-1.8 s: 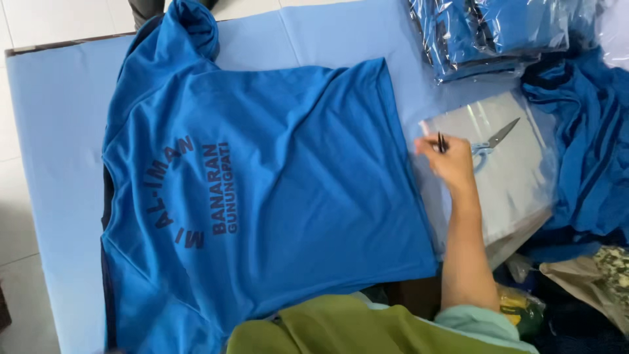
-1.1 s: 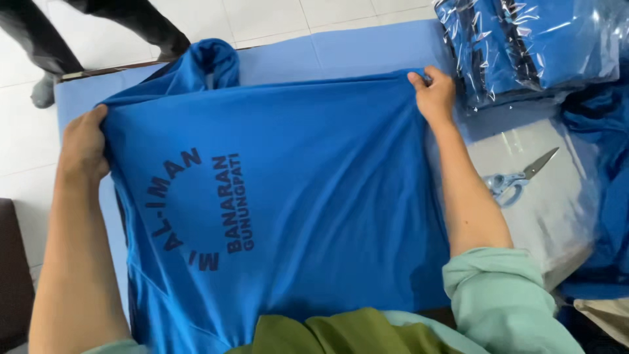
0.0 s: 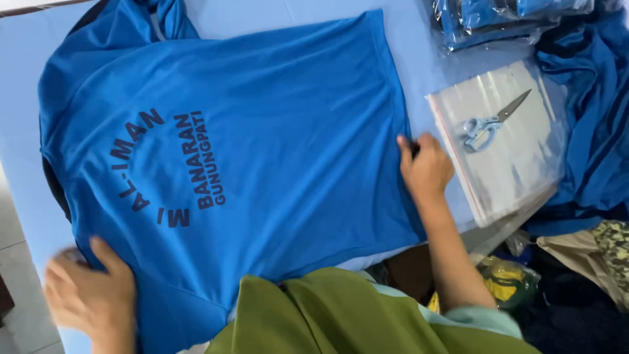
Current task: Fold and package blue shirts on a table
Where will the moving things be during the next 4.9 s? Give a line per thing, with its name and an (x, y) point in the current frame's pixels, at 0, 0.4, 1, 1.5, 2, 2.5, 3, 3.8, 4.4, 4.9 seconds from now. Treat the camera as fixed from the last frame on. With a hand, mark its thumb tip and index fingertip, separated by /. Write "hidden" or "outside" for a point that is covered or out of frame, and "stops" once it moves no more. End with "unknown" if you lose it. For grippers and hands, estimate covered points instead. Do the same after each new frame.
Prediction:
blue long-sleeved shirt: (241, 157) (236, 156) (242, 154) (260, 163) (274, 159) (236, 155) (238, 124) (247, 132) (232, 130) (233, 132)
black thread snips: (414, 148) (419, 197) (433, 225) hidden hidden hidden (428, 114) (443, 155) (443, 161) (449, 168)
left hand: (94, 244)/(75, 260) (104, 302)/(100, 314) (96, 324)/(89, 338) outside outside outside (51, 144)/(23, 125) (64, 238)/(57, 234) (56, 242)/(56, 241) (67, 243)/(56, 244)
right hand: (403, 142)/(420, 150) (408, 191)/(422, 200) (423, 218)/(436, 225) (435, 243)/(449, 214) (445, 239)/(436, 229) (456, 152)/(467, 153) (412, 113)/(420, 124) (423, 160)/(441, 148) (422, 164)/(427, 164) (425, 167)/(430, 164)

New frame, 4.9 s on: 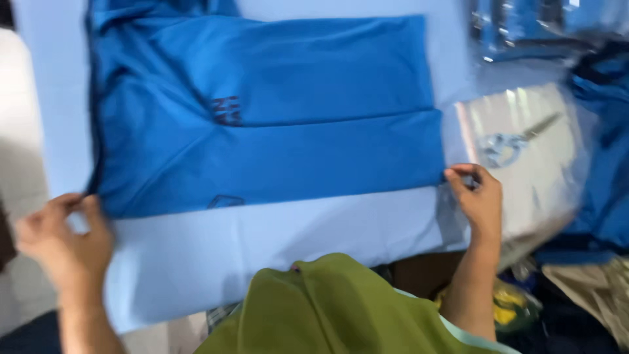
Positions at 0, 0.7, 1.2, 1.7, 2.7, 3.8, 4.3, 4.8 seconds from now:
blue long-sleeved shirt: (265, 118) (274, 123) (265, 124) (280, 151) (264, 173) (248, 170) (280, 159) (286, 162)
black thread snips: (472, 182) (476, 173) (472, 183) (483, 182) (499, 147) hidden (496, 163) (496, 163)
left hand: (89, 206)/(79, 206) (88, 213)/(84, 207) (89, 212)/(79, 218) (96, 236)/(76, 248) (112, 222)/(78, 199) (129, 224)/(79, 197) (136, 226)/(151, 227) (137, 241)/(153, 233)
right hand: (448, 178)/(452, 176) (455, 174)/(460, 175) (450, 175)/(454, 181) (466, 175)/(487, 180) (495, 156)/(514, 143) (433, 51)/(422, 51) (394, 196)/(404, 189) (430, 169)/(416, 167)

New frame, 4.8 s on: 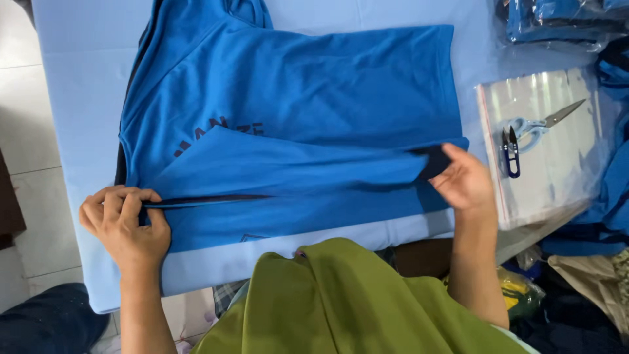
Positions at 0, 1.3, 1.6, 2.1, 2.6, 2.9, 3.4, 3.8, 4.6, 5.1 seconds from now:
blue long-sleeved shirt: (295, 143) (290, 138) (292, 143) (286, 145) (291, 138) (285, 139) (289, 142) (295, 135) (277, 147) (252, 153)
left hand: (144, 218)/(160, 210) (141, 234)/(173, 220) (137, 246)/(167, 222) (268, 189)/(250, 153) (147, 104)/(111, 86) (105, 80)/(108, 83) (109, 36)/(104, 47) (79, 19)/(83, 25) (31, 182)/(50, 166) (45, 246)/(78, 223)
right hand: (443, 154)/(428, 152) (418, 177)/(429, 136) (415, 192)/(432, 137) (366, 170)/(392, 130) (377, 124)/(386, 90) (397, 75)/(407, 48) (436, 31)/(439, 26) (446, 38)/(451, 23) (322, 53)/(320, 14) (206, 94)/(205, 81)

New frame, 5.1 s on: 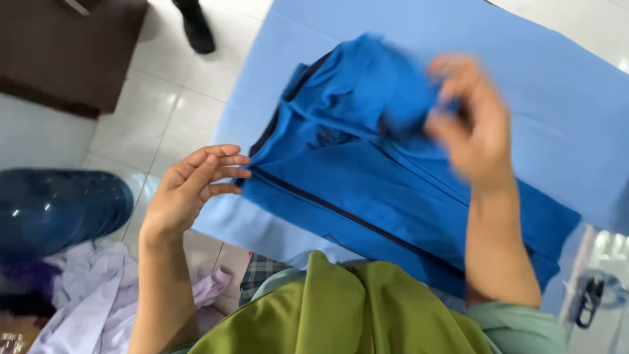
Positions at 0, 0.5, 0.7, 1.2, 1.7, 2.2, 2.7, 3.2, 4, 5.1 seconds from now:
blue long-sleeved shirt: (403, 182) (406, 193) (400, 193) (384, 193) (391, 200) (395, 199) (401, 202) (386, 204) (397, 202) (402, 199)
left hand: (217, 162)/(239, 157) (294, 130)/(276, 128) (288, 121)/(279, 125) (282, 113)/(274, 122) (272, 138)/(264, 137) (287, 92)/(308, 89) (265, 91)/(279, 103) (277, 74)/(302, 74) (329, 140)/(335, 102) (321, 165)/(335, 136)
right hand: (432, 128)/(436, 118) (495, 237)/(500, 223) (527, 260)/(532, 245) (549, 255)/(549, 252) (569, 268)/(561, 268) (555, 219)/(571, 216) (564, 220)/(578, 220) (577, 218)/(582, 231) (539, 236)/(572, 226) (484, 291)/(477, 298)

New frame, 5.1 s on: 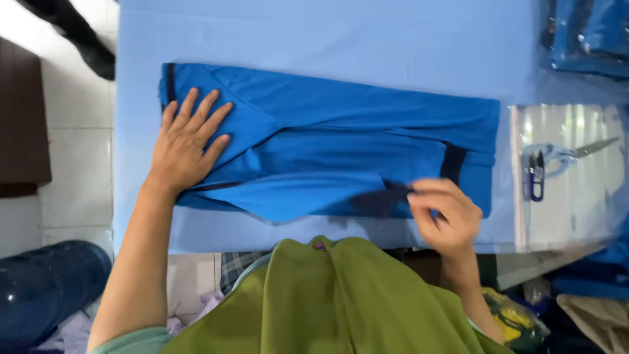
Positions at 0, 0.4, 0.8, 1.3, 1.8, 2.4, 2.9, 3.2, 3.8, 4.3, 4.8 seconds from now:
blue long-sleeved shirt: (329, 148) (329, 143) (323, 148) (320, 146) (324, 149) (325, 145) (327, 150) (329, 145) (314, 150) (310, 153) (298, 148)
left hand: (228, 143)/(231, 111) (223, 157)/(225, 152) (235, 179)/(214, 185) (230, 176)/(213, 183) (233, 176)/(213, 184) (219, 179)/(208, 173) (234, 104)/(216, 103) (284, 130)/(276, 84) (378, 187)/(398, 129) (434, 197)/(453, 153) (413, 185)/(425, 163)
right hand: (410, 198)/(407, 208) (392, 162)/(401, 170) (359, 171)/(374, 178) (397, 175)/(397, 163) (368, 189)/(385, 204) (459, 161)/(459, 176) (464, 142)/(482, 116) (455, 129)/(480, 99) (472, 146)/(505, 147) (479, 146)/(493, 155) (412, 190)/(431, 152)

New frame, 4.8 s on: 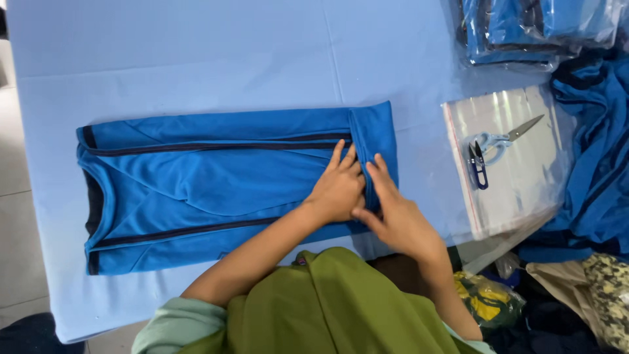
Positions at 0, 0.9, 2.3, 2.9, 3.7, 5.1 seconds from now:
blue long-sleeved shirt: (241, 185) (237, 183) (235, 188) (226, 180) (149, 202) (216, 198)
left hand: (364, 198)/(372, 174) (370, 188)/(341, 140) (361, 187)/(373, 160) (346, 172)/(340, 148) (46, 230)/(19, 200) (66, 194)/(93, 162)
right hand: (357, 209)/(369, 168) (379, 146)/(378, 131) (416, 229)/(418, 223) (325, 257)/(321, 251) (302, 209)/(299, 195) (257, 285)/(255, 287)

